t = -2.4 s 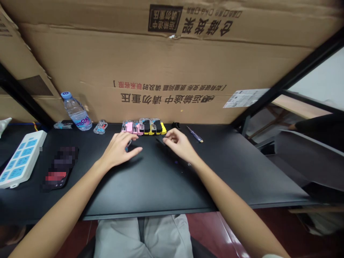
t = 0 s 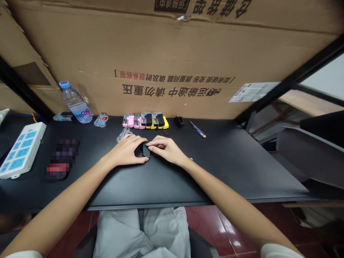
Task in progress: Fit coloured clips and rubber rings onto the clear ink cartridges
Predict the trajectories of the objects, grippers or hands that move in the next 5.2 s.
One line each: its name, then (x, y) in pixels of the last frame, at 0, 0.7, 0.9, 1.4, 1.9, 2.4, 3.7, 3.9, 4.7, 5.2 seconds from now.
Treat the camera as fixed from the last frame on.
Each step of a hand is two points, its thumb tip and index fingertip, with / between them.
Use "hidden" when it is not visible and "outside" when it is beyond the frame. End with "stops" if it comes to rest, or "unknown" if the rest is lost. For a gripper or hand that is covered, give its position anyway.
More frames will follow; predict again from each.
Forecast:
left hand: (148, 159)/(149, 143) (149, 161)/(151, 144) (148, 160)/(151, 143) (149, 159)/(151, 143) (149, 160)/(151, 143) (149, 161)/(150, 144) (150, 159)/(151, 141) (149, 156)/(151, 134) (148, 156)/(148, 139) (148, 152)/(145, 138)
right hand: (149, 148)/(147, 146) (150, 147)/(150, 142) (150, 147)/(151, 144) (148, 147)/(152, 143) (148, 147)/(154, 144) (150, 148)/(150, 144) (152, 144)/(152, 143) (155, 149)/(149, 143) (165, 135)/(164, 137) (170, 136)/(165, 133)

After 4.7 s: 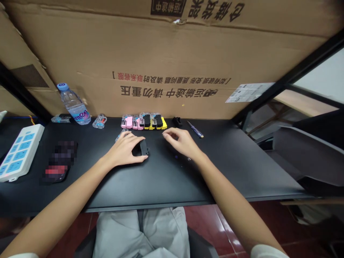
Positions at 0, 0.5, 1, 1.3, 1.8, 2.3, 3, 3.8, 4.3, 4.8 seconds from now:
small black rubber ring: hidden (164, 136) (166, 136) (166, 136) (152, 144) (147, 150) (148, 151) hidden hidden hidden
right hand: (163, 135)/(162, 138) (168, 137)/(163, 133) (168, 136)/(166, 138) (167, 137)/(167, 138) (153, 143)/(154, 142) (147, 152)/(147, 149) (147, 151)/(150, 150) (146, 151)/(149, 145) (146, 151)/(151, 145) (152, 141)/(151, 139)

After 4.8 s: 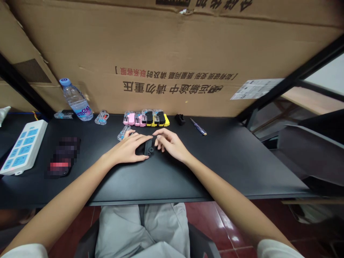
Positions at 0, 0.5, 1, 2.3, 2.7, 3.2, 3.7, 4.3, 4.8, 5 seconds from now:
black plastic clip: (149, 147) (149, 148) (147, 147) (155, 138) (154, 140) (153, 140) (154, 138) (157, 129) (151, 135) (152, 134)
clear ink cartridge: (124, 133) (129, 136) (131, 139) (144, 133) (144, 134) (145, 134) (146, 134) (149, 127) (145, 133) (146, 130)
left hand: (148, 156)/(154, 138) (139, 140)/(141, 130) (135, 144)/(126, 139) (147, 141)/(146, 137) (148, 142)/(147, 137) (147, 143)/(148, 137) (145, 137)/(146, 125) (148, 138)/(143, 143) (150, 147)/(146, 151) (149, 142)/(146, 144)
right hand: (155, 137)/(153, 136) (158, 143)/(151, 137) (152, 147)/(147, 141) (152, 138)/(152, 133) (150, 140)/(150, 135) (150, 140)/(149, 135) (152, 138)/(152, 128) (157, 132)/(153, 134) (151, 140)/(149, 133) (152, 139)/(150, 133)

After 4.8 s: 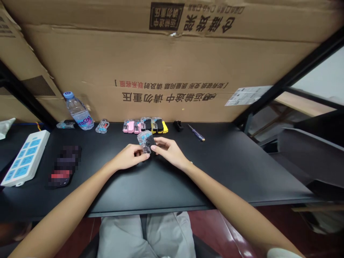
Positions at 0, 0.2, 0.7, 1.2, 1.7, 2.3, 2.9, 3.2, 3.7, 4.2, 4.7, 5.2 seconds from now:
black plastic clip: (150, 143) (151, 142) (153, 137) (154, 136) (151, 139) (151, 141) (135, 129) (135, 127) (137, 128) (138, 128) (138, 129) (140, 131)
clear ink cartridge: (144, 140) (145, 138) (145, 135) (145, 134) (145, 137) (144, 138) (128, 126) (128, 125) (130, 126) (131, 126) (131, 127) (134, 129)
left hand: (150, 155)/(146, 158) (148, 149)/(145, 152) (144, 143)/(140, 150) (143, 141)/(139, 147) (147, 146)/(142, 151) (148, 147)/(143, 152) (131, 132)/(129, 140) (130, 126)/(129, 138) (134, 131)/(135, 138) (135, 138)/(136, 141) (134, 139)/(132, 125) (135, 139)/(135, 124)
right hand: (150, 147)/(148, 141) (152, 147)/(150, 140) (156, 141)/(157, 131) (156, 139)/(159, 128) (152, 145)/(153, 131) (151, 146)/(152, 134) (151, 148)/(150, 137) (149, 151)/(147, 140) (149, 152)/(147, 142) (149, 153)/(145, 145) (150, 152)/(146, 145) (146, 148)/(142, 136)

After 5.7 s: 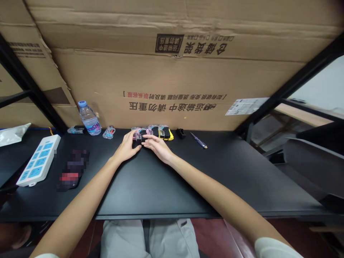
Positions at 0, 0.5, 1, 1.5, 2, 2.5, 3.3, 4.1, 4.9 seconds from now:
black plastic clip: (181, 133) (181, 133) (183, 134) (189, 138) (155, 153) (151, 156) (151, 157) (153, 158) (153, 159)
clear ink cartridge: (109, 133) (109, 133) (112, 133) (134, 150) hidden hidden hidden hidden hidden
small black rubber ring: hidden hidden (171, 153) (171, 153) (171, 153) (171, 153) (158, 156) (155, 153) hidden
left hand: (140, 146)/(139, 130) (139, 145)/(137, 131) (119, 141)/(119, 136) (141, 151)/(139, 146) (154, 169)/(151, 145) (150, 165)/(150, 149) (151, 166)/(152, 150) (152, 167)/(154, 149) (152, 168)/(155, 151)
right hand: (145, 141)/(144, 137) (150, 141)/(148, 139) (181, 137)/(181, 128) (185, 138)/(185, 136) (155, 155)/(155, 149) (174, 145)/(172, 145) (161, 157)/(157, 157) (155, 156)/(154, 153) (154, 155)/(156, 151)

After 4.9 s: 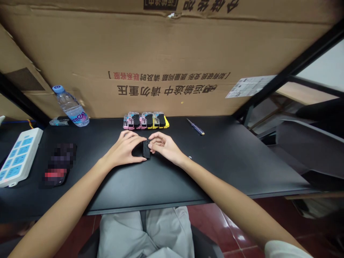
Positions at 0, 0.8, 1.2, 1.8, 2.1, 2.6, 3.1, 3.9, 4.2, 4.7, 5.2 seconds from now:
black plastic clip: (146, 149) (145, 144) (143, 147) (143, 147) (143, 147) (144, 147) (143, 147) (145, 148) (145, 147) (153, 143) (156, 144)
clear ink cartridge: hidden hidden hidden hidden hidden hidden hidden hidden hidden (125, 141) (138, 143)
small black rubber ring: (166, 138) (166, 138) (166, 138) (159, 141) (149, 146) (147, 148) hidden hidden hidden hidden hidden
left hand: (145, 159)/(148, 141) (146, 153)/(148, 132) (145, 155)/(145, 139) (145, 155)/(144, 139) (145, 156)/(144, 139) (145, 155)/(146, 139) (144, 155)/(146, 139) (146, 156)/(148, 139) (146, 157)/(148, 137) (129, 140)/(118, 142) (138, 151)/(135, 145)
right hand: (147, 146)/(149, 140) (148, 146)/(149, 147) (167, 130)/(166, 133) (161, 141)/(159, 143) (151, 143)/(149, 146) (148, 149)/(146, 147) (145, 150)/(145, 143) (147, 150)/(149, 142) (148, 148)/(149, 142) (154, 144)/(152, 138) (159, 149)/(150, 137)

